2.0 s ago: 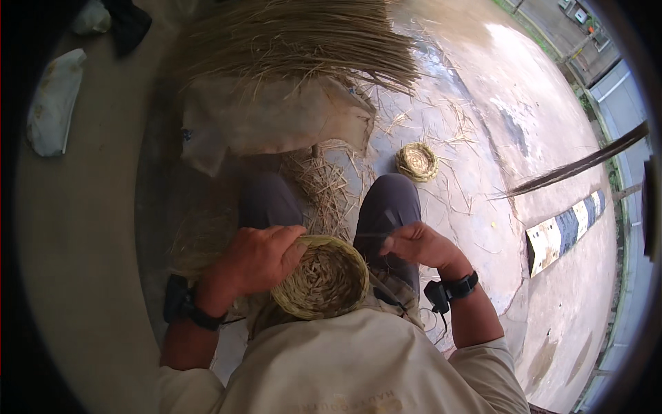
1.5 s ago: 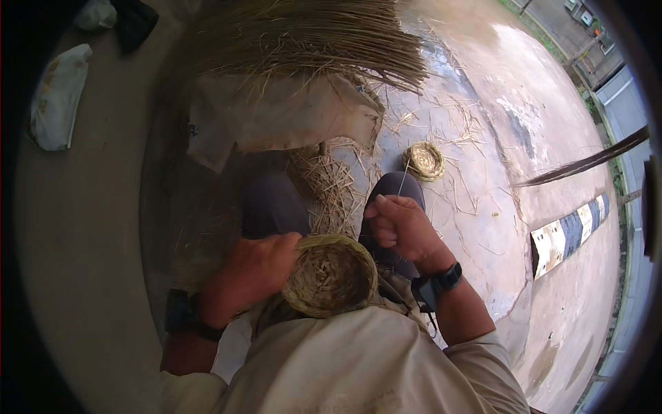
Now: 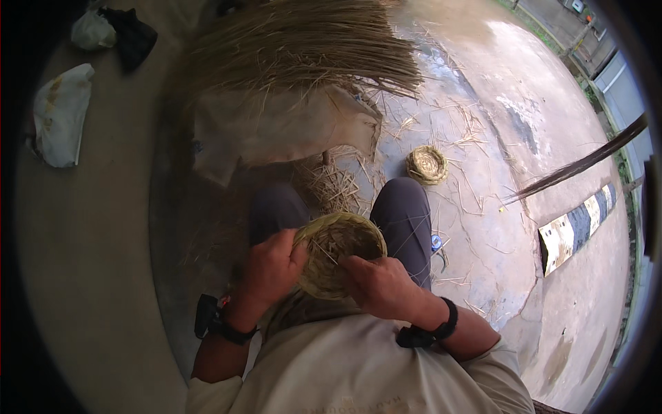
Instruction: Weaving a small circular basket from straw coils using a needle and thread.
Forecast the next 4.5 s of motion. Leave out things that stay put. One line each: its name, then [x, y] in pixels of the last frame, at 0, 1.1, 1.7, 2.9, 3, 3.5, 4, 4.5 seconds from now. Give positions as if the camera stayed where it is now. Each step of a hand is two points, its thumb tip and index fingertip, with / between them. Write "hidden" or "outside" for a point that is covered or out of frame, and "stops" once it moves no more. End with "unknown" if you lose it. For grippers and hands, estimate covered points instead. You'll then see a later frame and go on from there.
coiled straw basket with loose straw tail: [339, 255] [334, 253] [347, 265] [224, 261] [241, 266] [329, 286] [330, 287] [341, 286]
needle with thread: [329, 255] [323, 253] hidden hidden hidden [373, 245] hidden hidden
left hand: [301, 243]/[297, 235] [303, 247]/[300, 231] [317, 258]/[315, 254] [181, 247]/[180, 240] [199, 250]/[197, 241] [310, 257]/[317, 235] [302, 261]/[315, 244] [310, 261]/[309, 246]
right hand: [351, 280]/[349, 269] [334, 275]/[336, 272] [323, 201]/[325, 193] [558, 195]/[555, 189] [545, 193]/[540, 186] [378, 256]/[375, 264] [357, 222]/[359, 231] [388, 222]/[390, 237]

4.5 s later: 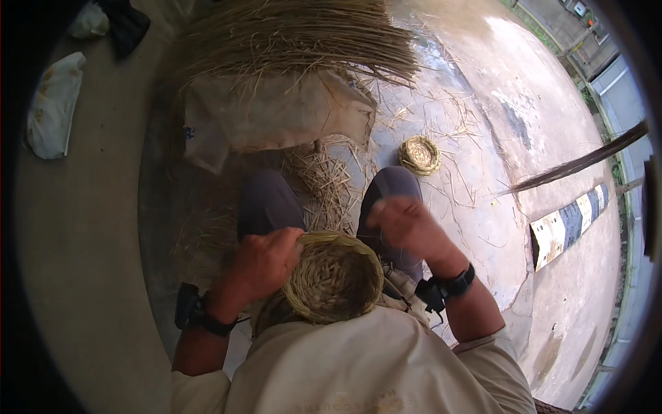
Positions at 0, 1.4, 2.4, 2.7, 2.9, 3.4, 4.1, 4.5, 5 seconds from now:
coiled straw basket with loose straw tail: [332, 276] [326, 245] [320, 252] [328, 266] [334, 263] [201, 232] [281, 269] [307, 272] [314, 273]
needle with thread: hidden [316, 241] hidden hidden hidden [418, 202] [376, 223] [352, 234] hidden
left hand: [300, 250]/[299, 235] [286, 230]/[280, 219] [292, 243]/[291, 225] [302, 249]/[305, 236] [301, 252]/[304, 239] [172, 221]/[168, 210] [242, 248]/[242, 228] [282, 246]/[297, 220] [290, 244]/[304, 223]
right hand: [380, 211]/[382, 226] [334, 269]/[333, 256] [321, 253]/[325, 247] [310, 218]/[311, 209] [306, 187]/[305, 182] [446, 211]/[440, 208] [418, 207]/[405, 185] [351, 238]/[348, 242] [328, 194]/[322, 197]

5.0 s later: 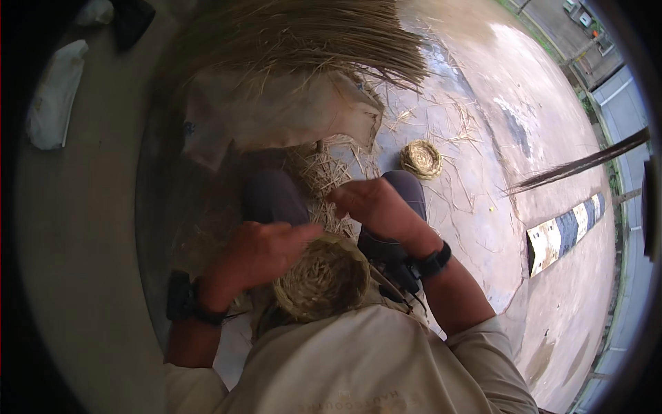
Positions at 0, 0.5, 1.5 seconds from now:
coiled straw basket with loose straw tail: [321, 276] [333, 262] [350, 255]
left hand: [297, 246]/[313, 226] [267, 219]/[270, 190] [275, 250]/[278, 241]
right hand: [338, 197]/[331, 200] [343, 232]/[346, 229] [360, 225]/[357, 230]

